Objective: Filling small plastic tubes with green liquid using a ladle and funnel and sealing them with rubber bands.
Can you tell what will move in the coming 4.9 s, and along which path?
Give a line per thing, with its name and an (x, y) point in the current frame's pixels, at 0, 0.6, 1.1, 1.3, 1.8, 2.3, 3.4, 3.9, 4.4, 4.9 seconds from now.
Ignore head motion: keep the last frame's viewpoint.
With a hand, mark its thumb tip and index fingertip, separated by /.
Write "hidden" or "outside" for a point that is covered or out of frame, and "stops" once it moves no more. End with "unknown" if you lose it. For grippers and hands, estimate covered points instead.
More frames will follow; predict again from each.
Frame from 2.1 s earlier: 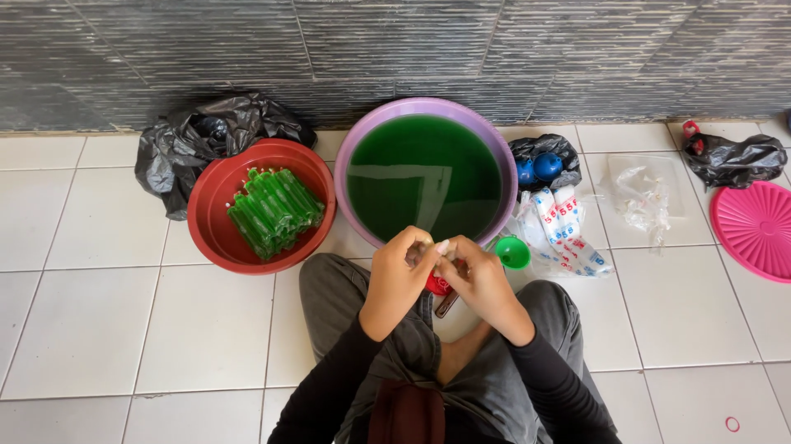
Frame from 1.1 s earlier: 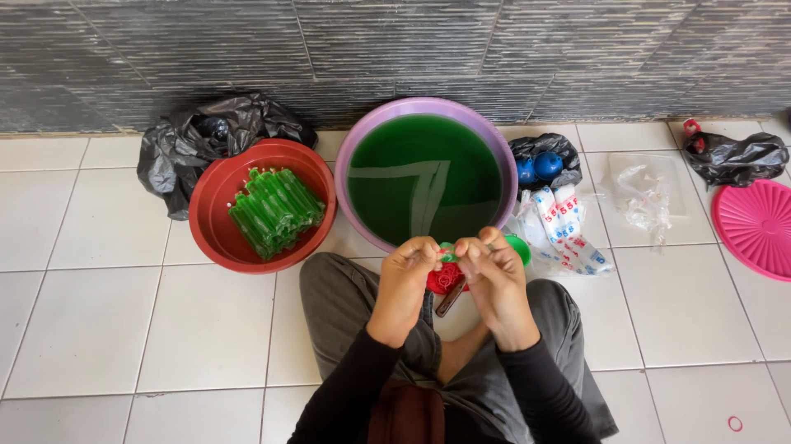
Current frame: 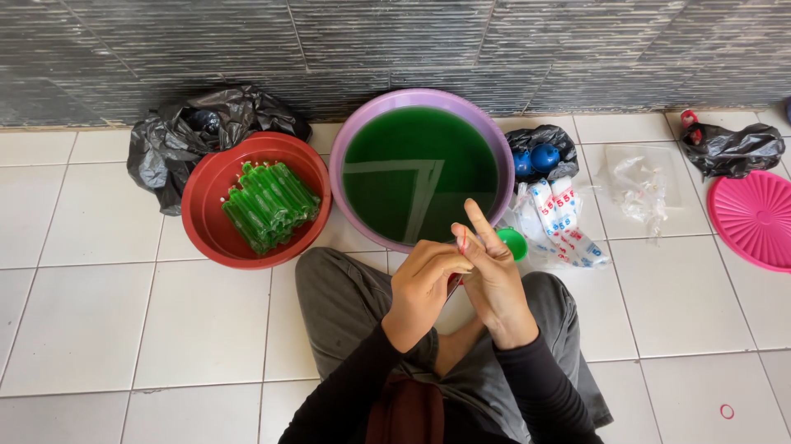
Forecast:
plastic tube of green liquid: (443, 249) (450, 254) (437, 255) (427, 252) (337, 252) (261, 212) hidden hidden hidden hidden
red rubber band: (465, 243) (463, 253) (448, 248) (438, 233) (308, 211) hidden hidden hidden hidden hidden
left hand: (459, 253)/(473, 266) (449, 253)/(431, 235) (445, 257)/(427, 238) (429, 267)/(419, 246) (337, 252)/(328, 241) (266, 230)/(256, 226) (394, 286)/(396, 270) (516, 280)/(517, 268) (525, 275)/(531, 266) (544, 278)/(549, 275)
right hand: (461, 242)/(469, 205) (452, 251)/(464, 202) (451, 240)/(436, 238) (444, 225)/(434, 219) (351, 256)/(348, 240) (271, 233)/(265, 216) (422, 280)/(420, 275) (548, 276)/(552, 265) (555, 258)/(557, 259) (561, 257)/(564, 258)

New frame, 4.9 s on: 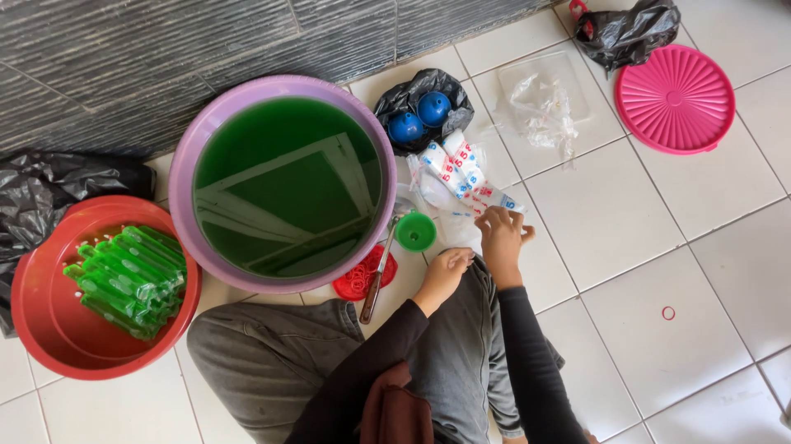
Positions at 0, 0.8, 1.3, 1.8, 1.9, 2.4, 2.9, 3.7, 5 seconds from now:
clear plastic tube: hidden (418, 301) (356, 344) (343, 366) (342, 367) (336, 345) (345, 342) hidden hidden
green funnel: (415, 232) (415, 232) (417, 229) (360, 303) (355, 309) (357, 312) (350, 320) (300, 332) (288, 286)
metal ladle with brown handle: (383, 260) (383, 260) (383, 260) (383, 260) (383, 260) (383, 260) (383, 260) (387, 256) (356, 189)
left hand: (466, 257)/(472, 250) (428, 244)/(440, 248) (364, 310)/(364, 305) (354, 328)/(358, 325) (353, 332)/(358, 328) (344, 336)/(349, 333) (353, 341)/(354, 332) (315, 348)/(274, 327) (308, 305)/(265, 283)
right hand: (480, 224)/(483, 225) (414, 343)/(410, 354) (426, 249)/(426, 242) (380, 319)/(381, 319) (376, 324)/(378, 324) (380, 327)/(383, 328) (375, 327)/(376, 326) (373, 284)/(394, 272) (364, 210)/(366, 197)

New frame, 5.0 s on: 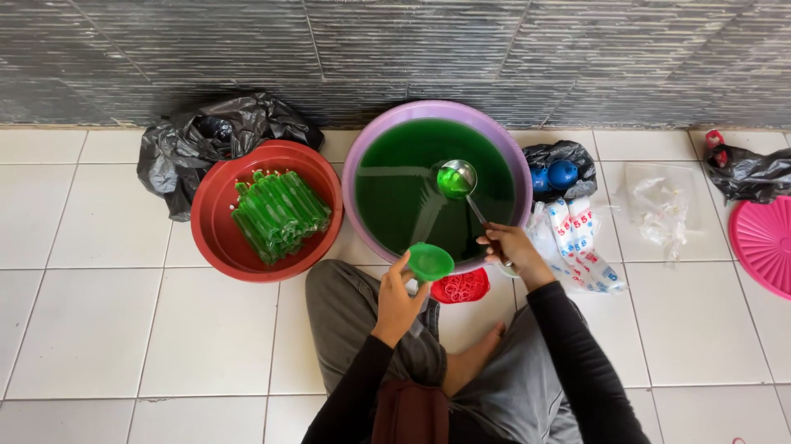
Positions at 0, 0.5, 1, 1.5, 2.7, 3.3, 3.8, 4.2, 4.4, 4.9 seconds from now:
green funnel: (429, 261) (450, 247) (454, 228) (450, 226) (447, 219) (434, 218) (447, 224) (447, 217) (449, 217) (475, 220)
metal ladle with brown handle: (478, 215) (500, 237) (502, 245) (483, 258) (493, 246) (483, 256) (493, 243) (494, 247) (499, 242) (512, 254)
left hand: (429, 286)/(408, 253) (448, 264)/(434, 229) (450, 244)/(430, 213) (442, 240)/(421, 210) (440, 234)/(413, 198) (432, 232)/(404, 201) (442, 241)/(423, 205) (444, 228)/(420, 191) (445, 232)/(420, 191) (460, 234)/(438, 196)
right hand: (486, 232)/(486, 223) (524, 250)/(514, 243) (533, 277)/(523, 256) (484, 326)/(500, 291) (486, 292)/(501, 269) (489, 281)/(490, 271) (507, 286)/(504, 261) (505, 310)/(512, 271) (508, 310)/(516, 274) (522, 318)/(528, 287)

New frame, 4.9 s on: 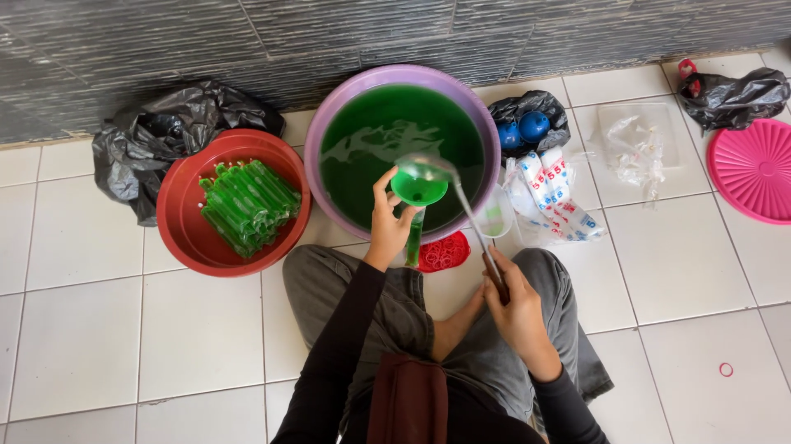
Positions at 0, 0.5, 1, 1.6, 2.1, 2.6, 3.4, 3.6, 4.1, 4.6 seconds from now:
clear plastic tube: (414, 238) (418, 239) (458, 234) (462, 244) (466, 252) (453, 246) (435, 243) (434, 241) (427, 248) (423, 252)
green funnel: (419, 186) (423, 188) (468, 200) (481, 206) (489, 229) (506, 219) (493, 241) stops
metal ladle with brown handle: (471, 216) (474, 219) (518, 241) (486, 256) (459, 267) stops
left hand: (422, 203)/(395, 167) (427, 203)/(400, 166) (465, 217)/(450, 175) (476, 215)/(462, 176) (478, 237)/(477, 227) (467, 232)/(471, 232) (457, 235)/(453, 226) (457, 237)/(455, 198) (444, 236)/(432, 230) (432, 246)/(425, 252)
right hand: (491, 279)/(492, 247) (488, 284)/(495, 255) (503, 289)/(518, 271) (477, 274)/(483, 270) (514, 229)/(510, 216) (524, 213)/(521, 206) (453, 230)/(449, 222) (443, 227)/(443, 221) (425, 222)/(426, 219) (472, 238)/(473, 240)

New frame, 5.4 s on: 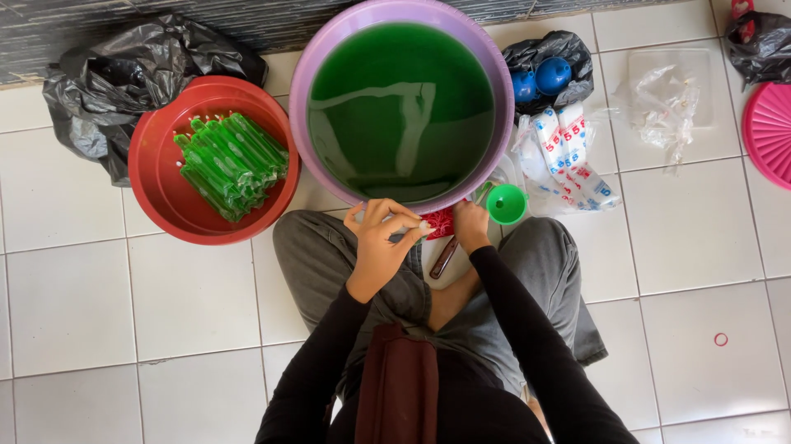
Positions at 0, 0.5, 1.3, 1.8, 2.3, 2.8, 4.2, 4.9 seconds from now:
clear plastic tube: (414, 231) (409, 238) (420, 245) (393, 242) (503, 239) (465, 201) (476, 324) (415, 215)
red rubber band: hidden hidden (439, 232) (445, 198) (455, 252) (488, 217) (453, 217) hidden
left hand: (431, 227)/(423, 233) (419, 232)/(416, 239) (434, 252)/(423, 249) (402, 223)/(393, 221) (525, 213)/(513, 217) (504, 192)/(479, 196) (491, 257)/(479, 248) (419, 214)/(416, 215)
right hand: (465, 209)/(461, 215) (458, 207)/(464, 204) (445, 225)/(446, 223) (523, 197)/(518, 202) (435, 322)/(436, 319) (617, 313)/(576, 311) (398, 219)/(415, 215) (397, 246)/(390, 222)

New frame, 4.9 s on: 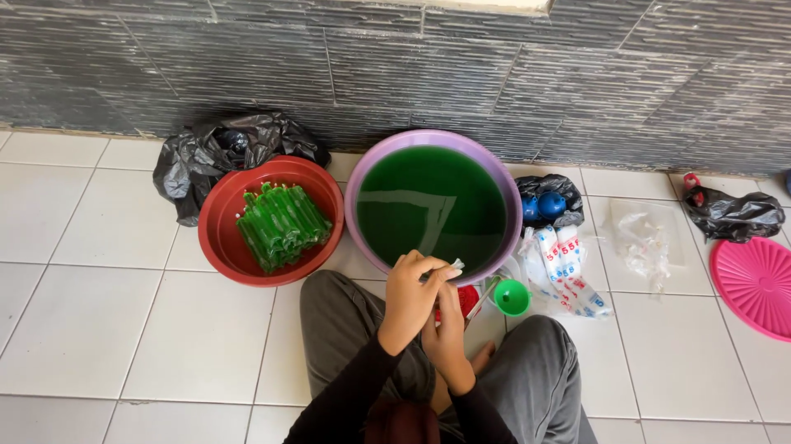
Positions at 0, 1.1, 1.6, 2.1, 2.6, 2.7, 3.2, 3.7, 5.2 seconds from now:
clear plastic tube: (450, 273) (435, 302) (442, 305) (448, 288) (439, 308) (444, 313) (447, 300) (461, 285) (457, 291)
red rubber band: hidden (444, 303) (456, 299) hidden hidden hidden hidden (468, 272) (466, 282)
left hand: (454, 271)/(451, 273) (431, 285)/(439, 298) (442, 282)/(442, 292) (465, 285)/(458, 291) (460, 293)/(457, 277) (458, 296)/(460, 282) (450, 284)/(452, 279) (454, 276)/(456, 280) (449, 283)/(437, 279)
right hand: (429, 300)/(426, 278) (483, 308)/(476, 321) (482, 310)/(467, 289) (454, 297)/(452, 296) (459, 292)/(454, 294) (459, 291)/(454, 298) (454, 284)/(462, 275) (474, 276)/(490, 261) (455, 288)/(472, 245)

